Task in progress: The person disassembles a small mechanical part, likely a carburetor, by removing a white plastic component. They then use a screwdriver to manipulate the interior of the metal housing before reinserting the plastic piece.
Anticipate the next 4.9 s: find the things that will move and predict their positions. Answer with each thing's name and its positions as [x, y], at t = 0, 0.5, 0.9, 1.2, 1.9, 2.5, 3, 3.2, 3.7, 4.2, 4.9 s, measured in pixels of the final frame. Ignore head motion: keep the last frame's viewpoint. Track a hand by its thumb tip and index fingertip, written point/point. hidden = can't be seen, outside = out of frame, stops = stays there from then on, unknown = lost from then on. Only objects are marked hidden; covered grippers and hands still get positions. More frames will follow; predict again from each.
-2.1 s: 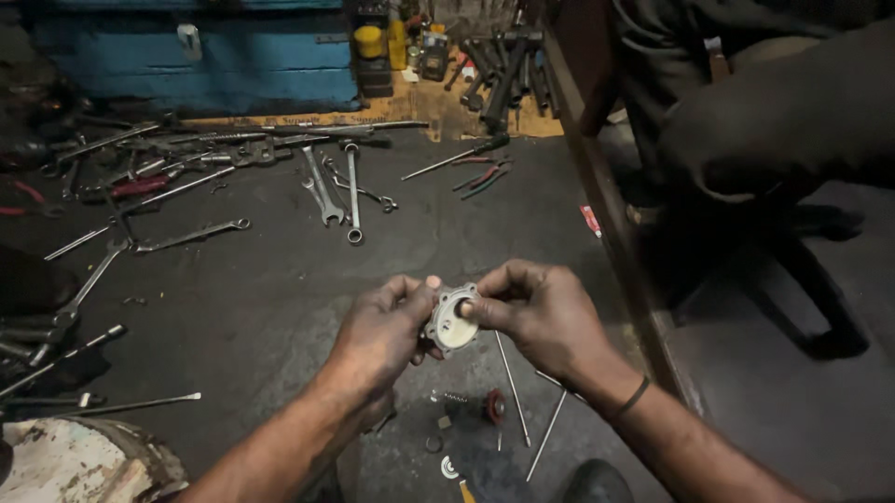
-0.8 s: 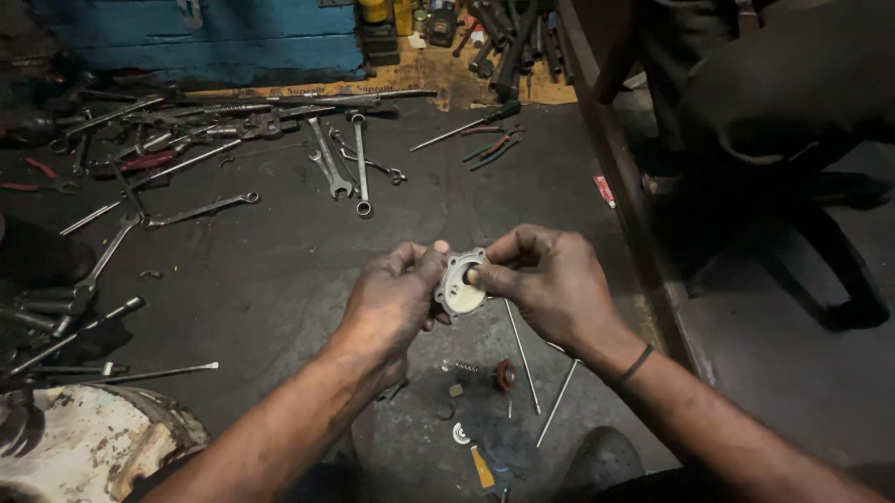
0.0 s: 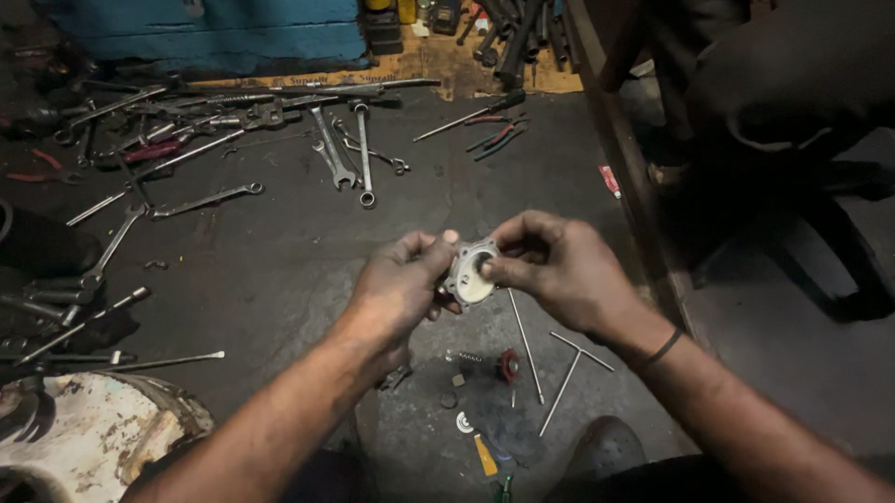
small black rubber valve: [482, 263] [483, 267] [484, 268] [481, 269] [475, 271] [477, 259] [482, 270] [484, 275] [511, 263] hidden hidden
left hand: [450, 236]/[460, 258] [455, 240]/[460, 265] [455, 238]/[459, 261] [454, 238]/[459, 262] [449, 237]/[458, 262] [442, 232]/[453, 255] [441, 240]/[453, 259] [435, 243]/[446, 255] [433, 237]/[450, 256] [432, 236]/[454, 262] [448, 248]/[468, 254]
right hand: [488, 271]/[492, 254] [487, 274]/[494, 259] [487, 271]/[494, 260] [484, 273]/[493, 262] [481, 275]/[493, 264] [498, 262]/[501, 238] [487, 281]/[486, 262] [491, 281]/[495, 268] [521, 265]/[527, 254] [504, 284]/[495, 286] [473, 318]/[482, 294]

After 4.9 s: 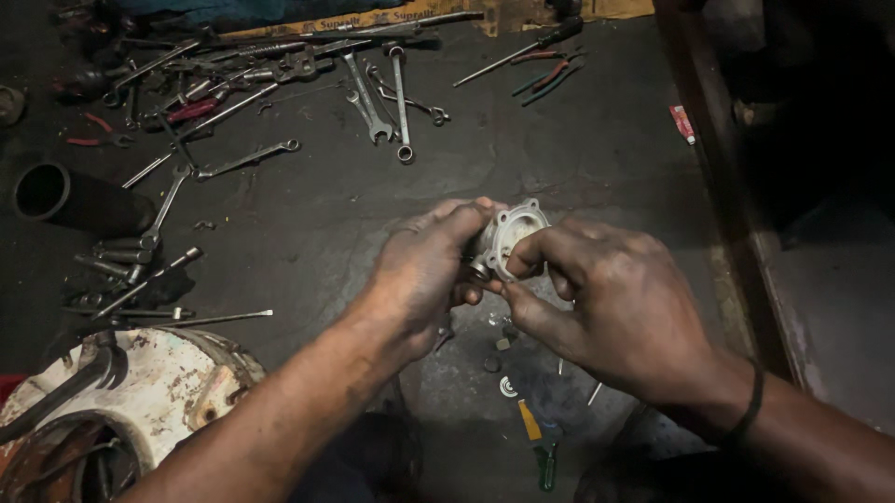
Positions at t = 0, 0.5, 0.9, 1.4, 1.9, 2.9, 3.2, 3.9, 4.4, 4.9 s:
round metal housing: [510, 240] [530, 230] [533, 229] [523, 228] [478, 246] [472, 277] [475, 283] [470, 275] [469, 274] [443, 268]
white perforated plastic disc: [516, 239] [518, 237] [520, 235] [522, 233] [477, 247] [461, 285] [457, 294] hidden hidden hidden
left hand: [479, 212]/[503, 217] [511, 187]/[520, 207] [504, 198]/[510, 210] [489, 188]/[507, 213] [462, 176]/[487, 218] [462, 203]/[482, 231] [455, 212]/[485, 225] [452, 205]/[498, 236] [447, 203]/[496, 233] [429, 204]/[462, 232]
right hand: [507, 295]/[518, 266] [519, 284]/[522, 259] [501, 265]/[506, 248] [545, 265]/[555, 245] [531, 274]/[547, 247] [507, 306]/[513, 262] [505, 323]/[511, 278] [521, 288]/[534, 254] [538, 270]/[530, 242] [573, 253]/[546, 248]

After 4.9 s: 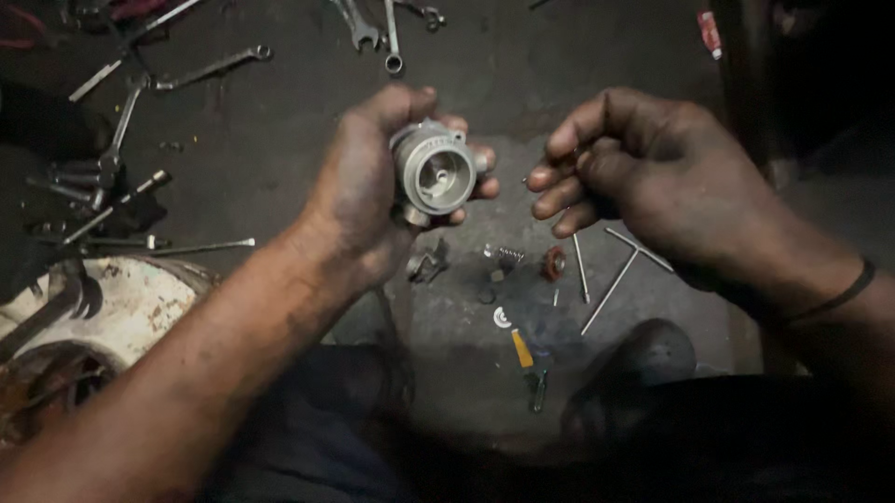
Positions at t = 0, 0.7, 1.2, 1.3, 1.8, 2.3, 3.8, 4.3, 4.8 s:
round metal housing: [436, 173] [418, 164] [420, 160] [420, 162] [432, 161] [435, 160] [367, 114] [396, 134] [354, 114]
green and yellow screwdriver: [543, 363] [543, 363] [543, 363] [543, 363] [543, 363] [547, 348] [352, 87] [305, 92] hidden
dark grey rag: [550, 335] [550, 335] [545, 322] [565, 326] [631, 260] stops
left hand: [420, 91]/[459, 130] [399, 84]/[431, 121] [406, 76]/[436, 109] [410, 76]/[440, 109] [416, 79]/[444, 115] [414, 80]/[446, 115] [347, 10]/[383, 36] [353, 31]/[397, 59] [309, 24]/[362, 45]
right hand: [588, 156]/[556, 151] [547, 273]/[546, 266] [555, 334]/[553, 310] [559, 320]/[567, 321] [585, 336]/[599, 335] [538, 346]/[541, 344] [532, 164]/[516, 113] [496, 158]/[485, 116] [615, 183]/[629, 110]

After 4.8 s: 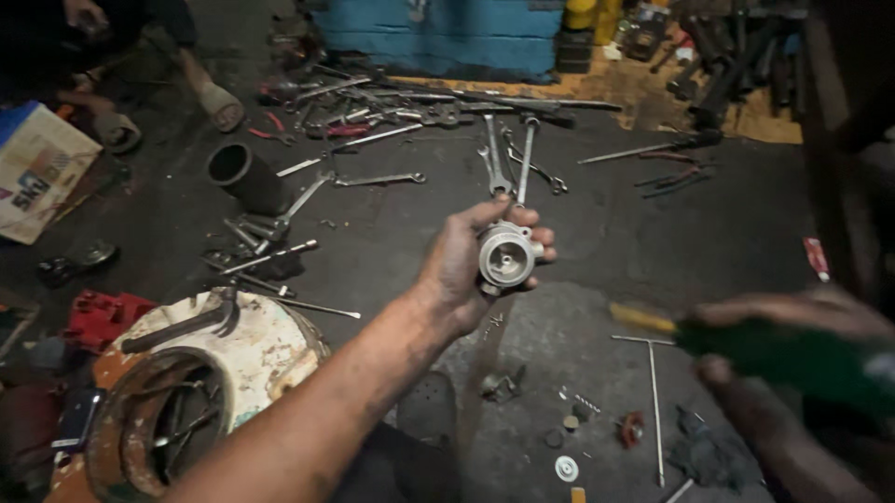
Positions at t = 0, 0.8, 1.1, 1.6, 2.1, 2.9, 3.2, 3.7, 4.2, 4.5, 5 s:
round metal housing: [508, 257] [541, 296] [548, 303] [547, 302] [547, 304] [540, 311] [553, 307] [546, 303] [547, 305] [558, 309] [566, 305]
green and yellow screwdriver: [713, 338] [705, 361] [689, 352] [666, 378] [684, 365] [651, 355] [667, 363] [705, 368] [671, 352] [685, 370] [647, 340]
left hand: [499, 199]/[528, 218] [543, 240]/[568, 264] [556, 245]/[569, 272] [558, 247]/[570, 274] [555, 252]/[568, 278] [553, 256]/[565, 283] [552, 255]/[569, 281] [556, 256]/[570, 279] [556, 254]/[571, 277] [565, 257]/[580, 282] [559, 256]/[573, 276]
right hand: [706, 365]/[722, 316] [670, 379]/[728, 330] [662, 373]/[720, 329] [612, 378]/[636, 329] [649, 382]/[665, 344] [634, 384]/[644, 353] [606, 380]/[612, 336] [654, 349]/[659, 326] [624, 358]/[643, 322] [631, 364]/[641, 334] [611, 350]/[623, 314]

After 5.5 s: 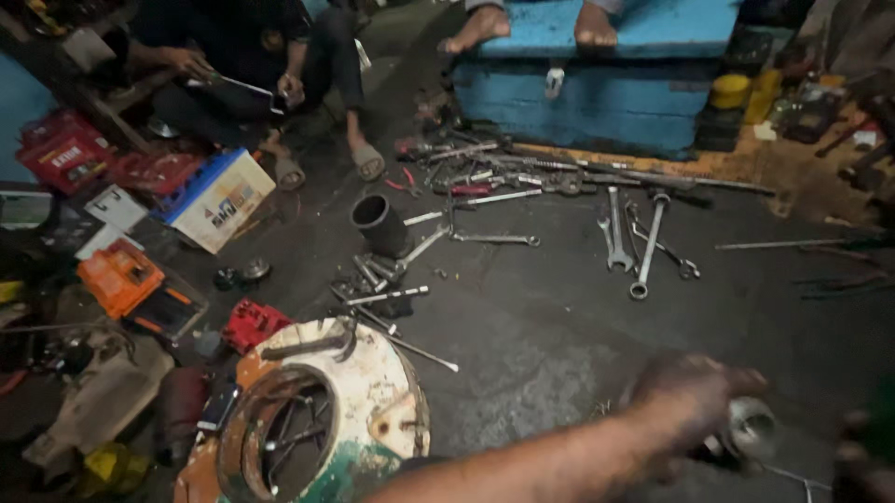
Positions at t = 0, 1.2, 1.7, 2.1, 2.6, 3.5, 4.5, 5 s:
round metal housing: [745, 428] outside outside hidden hidden outside stops
white perforated plastic disc: hidden [730, 433] [724, 427] [727, 427] [714, 442] [733, 443] [723, 409] [740, 438]
green and yellow screwdriver: [867, 447] outside outside outside outside stops
left hand: [748, 375]/[740, 391] [747, 406]/[776, 417] [748, 430]/[755, 397] [752, 467]/[771, 422] [729, 478]/[748, 444] [733, 475]/[764, 442] [740, 438]/[730, 397] [767, 425]/[759, 412]
right hand: [724, 502]/[752, 458] outside outside outside outside outside outside [813, 427]/[814, 423]

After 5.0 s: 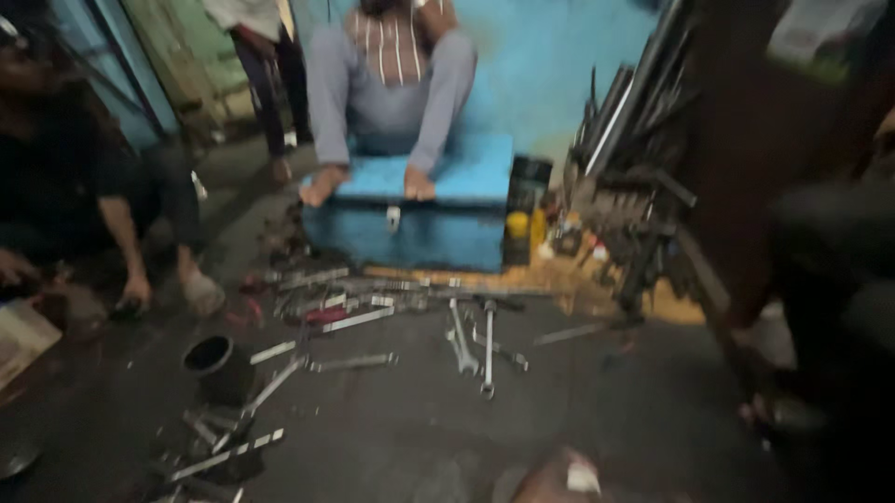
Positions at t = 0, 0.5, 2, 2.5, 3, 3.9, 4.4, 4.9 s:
white perforated plastic disc: [582, 476] [571, 462] [540, 409] [557, 418] [606, 485] [609, 466] stops
small black rubber valve: hidden hidden hidden hidden [636, 487] [620, 471] [623, 467] [622, 463]
left hand: [595, 459]/[589, 450] [586, 455]/[581, 443] [544, 400]/[539, 393] [563, 414]/[559, 394] [599, 470]/[616, 459] [612, 471]/[619, 449] [612, 477]/[616, 448] [618, 477]/[614, 443]
right hand: [629, 453]/[630, 450] [674, 481]/[663, 468] [601, 418]/[590, 412] [637, 459]/[639, 447] [650, 493]/[639, 485] [634, 481]/[632, 463] [635, 475]/[635, 461] [633, 474]/[636, 457]

